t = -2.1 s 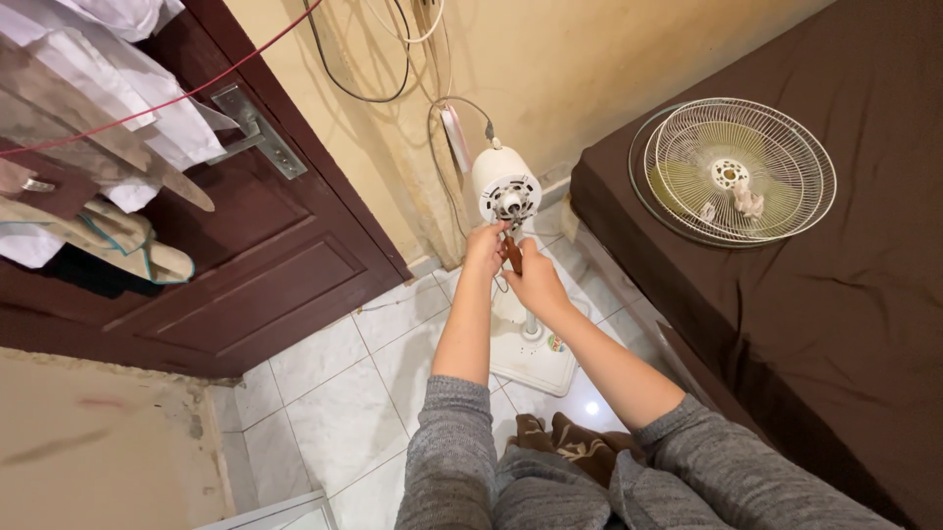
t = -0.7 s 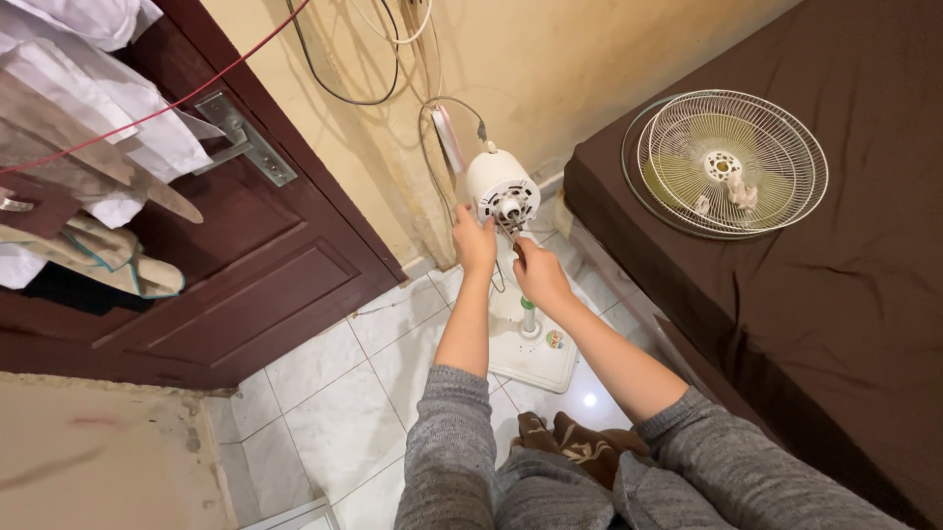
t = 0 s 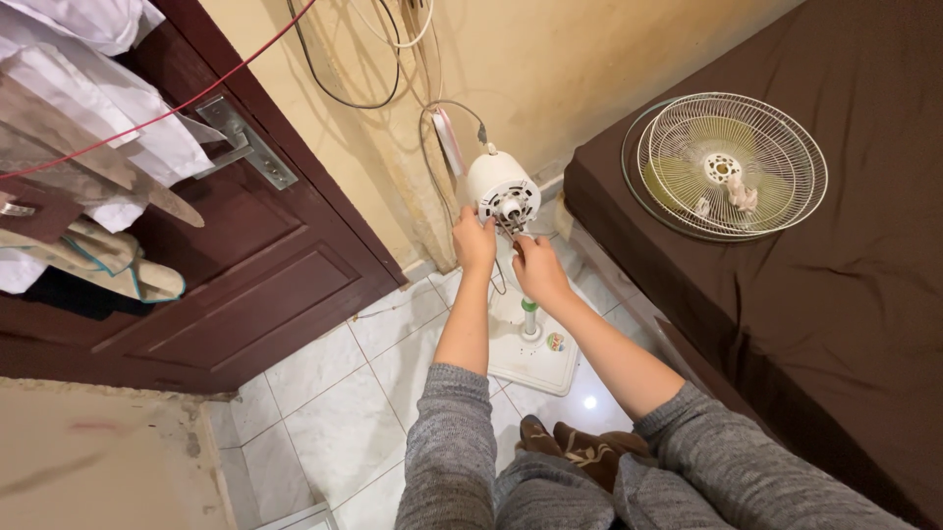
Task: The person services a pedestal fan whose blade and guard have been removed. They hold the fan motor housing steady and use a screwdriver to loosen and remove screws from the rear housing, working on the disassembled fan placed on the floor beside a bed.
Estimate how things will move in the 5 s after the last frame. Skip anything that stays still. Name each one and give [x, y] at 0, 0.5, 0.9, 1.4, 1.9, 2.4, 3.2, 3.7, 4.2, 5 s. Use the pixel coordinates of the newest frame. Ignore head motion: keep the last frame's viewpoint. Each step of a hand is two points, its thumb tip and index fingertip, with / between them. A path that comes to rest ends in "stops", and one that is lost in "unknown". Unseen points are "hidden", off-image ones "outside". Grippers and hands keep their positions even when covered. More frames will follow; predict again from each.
left hand: [492, 218]/[477, 211] [490, 218]/[477, 213] [490, 218]/[477, 214] [488, 217]/[475, 213] [494, 214]/[506, 224] [499, 214]/[512, 223] [503, 214]/[509, 222] [501, 214]/[512, 219] [485, 200]/[476, 209] [488, 191]/[480, 206]
right hand: [518, 258]/[515, 242] [503, 257]/[517, 238] [511, 249]/[517, 256] [504, 248]/[509, 244] [507, 233]/[506, 237] [501, 272]/[516, 244] [515, 261]/[518, 248] [500, 259]/[512, 242] [506, 266]/[506, 238] [502, 234]/[512, 231]

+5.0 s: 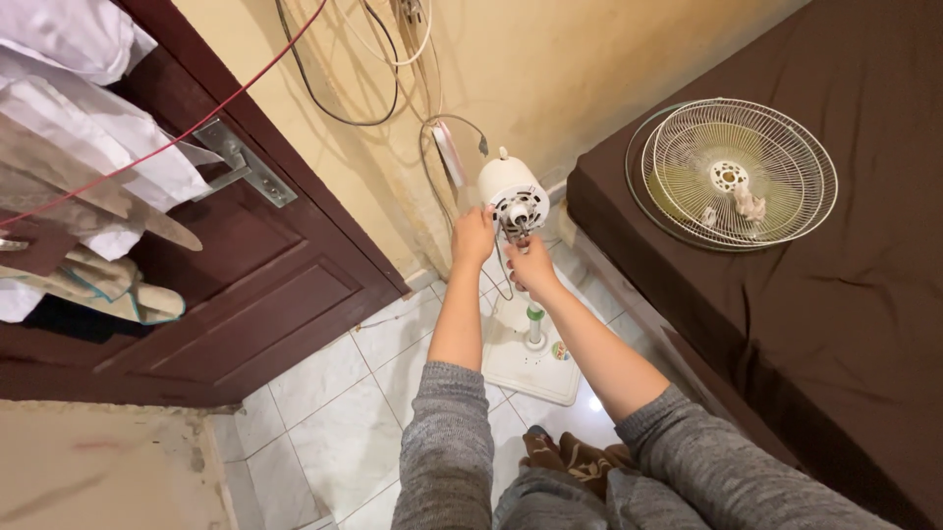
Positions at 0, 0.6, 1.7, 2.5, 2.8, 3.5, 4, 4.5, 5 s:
brown-handled screwdriver: [522, 246] [526, 250] [526, 271] [525, 260] [524, 267] [522, 266] [518, 256] stops
left hand: [490, 203]/[482, 217] [490, 214]/[483, 226] [487, 214]/[481, 226] [487, 214]/[481, 224] [489, 212]/[481, 225] [509, 227]/[522, 234] [506, 230]/[519, 235] [482, 217]/[472, 220] [489, 209]/[478, 195]
right hand: [505, 247]/[515, 244] [514, 255]/[523, 257] [513, 258]/[517, 259] [519, 261]/[529, 266] [522, 252]/[514, 265] [515, 285]/[532, 260] [522, 265]/[532, 269] [522, 276]/[516, 259] [516, 268]/[516, 252]

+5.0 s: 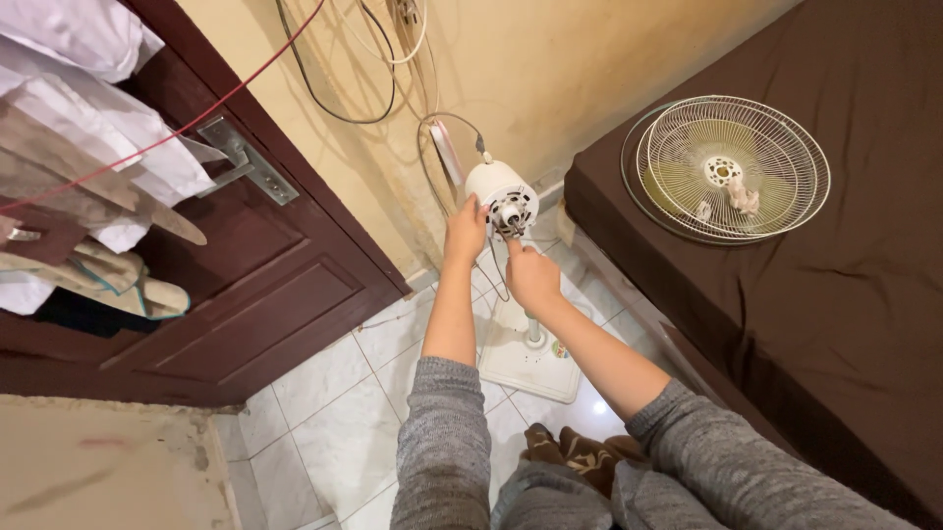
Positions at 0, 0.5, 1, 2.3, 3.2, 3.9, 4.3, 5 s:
right hand: [514, 263]/[513, 248] [504, 256]/[512, 249] [517, 244]/[507, 249] [508, 265]/[519, 260] [511, 260]/[518, 254] [508, 246]/[511, 240] [513, 255]/[525, 254] [513, 244]/[511, 237]

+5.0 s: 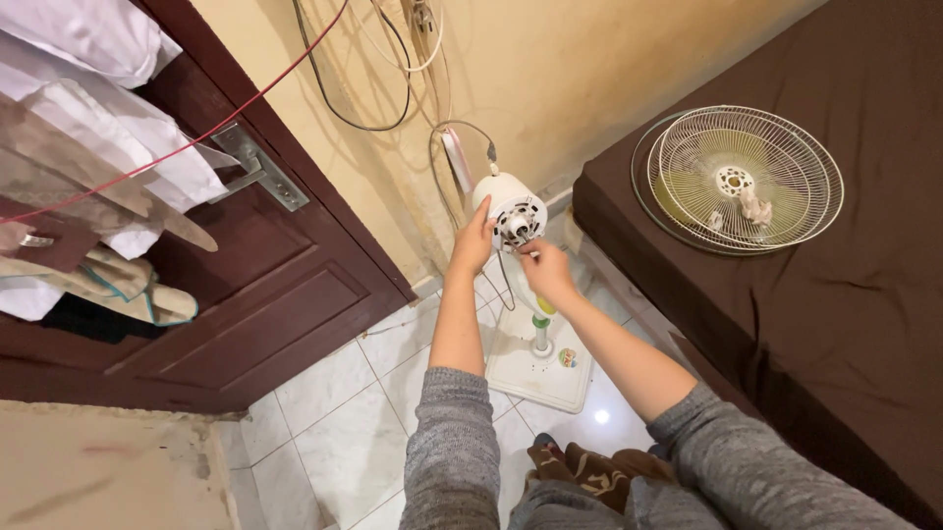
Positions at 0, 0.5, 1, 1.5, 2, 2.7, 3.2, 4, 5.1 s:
brown-handled screwdriver: [530, 253] [530, 253] [530, 257] [526, 254] [532, 262] [525, 248] [525, 272] [522, 253] [528, 256]
right hand: [523, 252]/[521, 245] [533, 266]/[534, 258] [529, 249]/[526, 248] [528, 272]/[524, 261] [522, 248]/[521, 247] [521, 259]/[520, 253] [506, 258]/[519, 260] [517, 253]/[514, 249] [527, 260]/[525, 254]

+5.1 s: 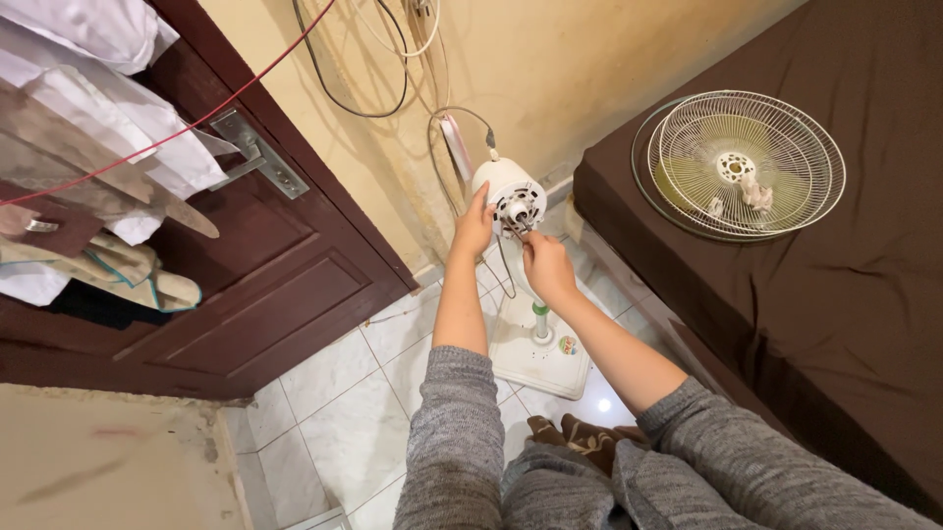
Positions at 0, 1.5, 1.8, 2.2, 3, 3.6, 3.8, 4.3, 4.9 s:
right hand: [526, 247]/[525, 241] [516, 242]/[518, 237] [518, 256]/[514, 233] [512, 239]/[507, 234] [523, 253]/[521, 243] [511, 234]/[514, 239] [513, 234]/[517, 244] [527, 257]/[525, 246] [515, 242]/[507, 240]

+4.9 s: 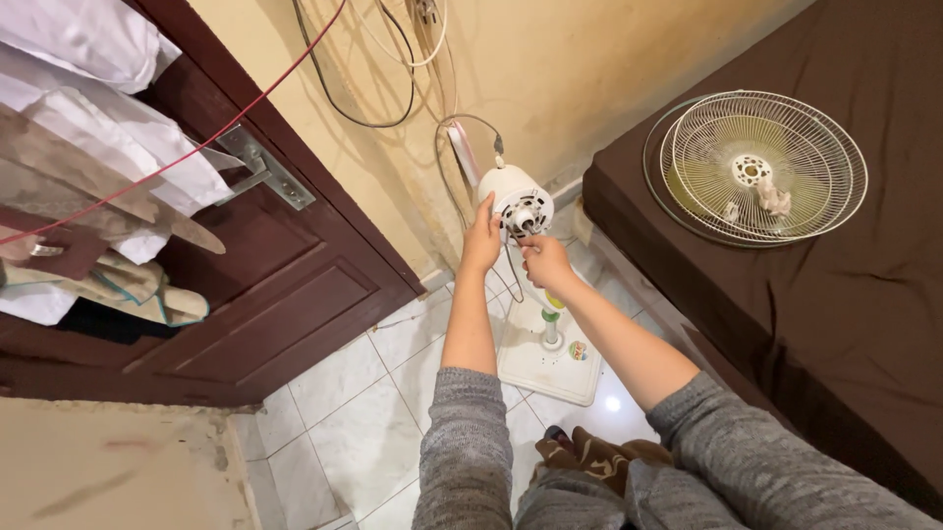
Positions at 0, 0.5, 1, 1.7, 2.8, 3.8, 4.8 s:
brown-handled screwdriver: [532, 247] [526, 254] [531, 252] [522, 267] [549, 245] [547, 241] [541, 267]
white pedestal fan without blade and guard: [519, 212] [521, 212] [523, 215] [529, 220] [515, 229] [507, 224] [495, 224]
left hand: [499, 213]/[491, 188] [502, 211]/[495, 187] [534, 178]/[483, 168] [532, 198]/[489, 187] [517, 204]/[467, 197] [508, 198]/[457, 197] [541, 288]/[484, 267]
right hand: [524, 250]/[516, 247] [518, 261]/[520, 238] [533, 273]/[523, 243] [512, 268]/[512, 257] [561, 263]/[551, 244] [546, 237]/[538, 233] [543, 282]/[538, 285]

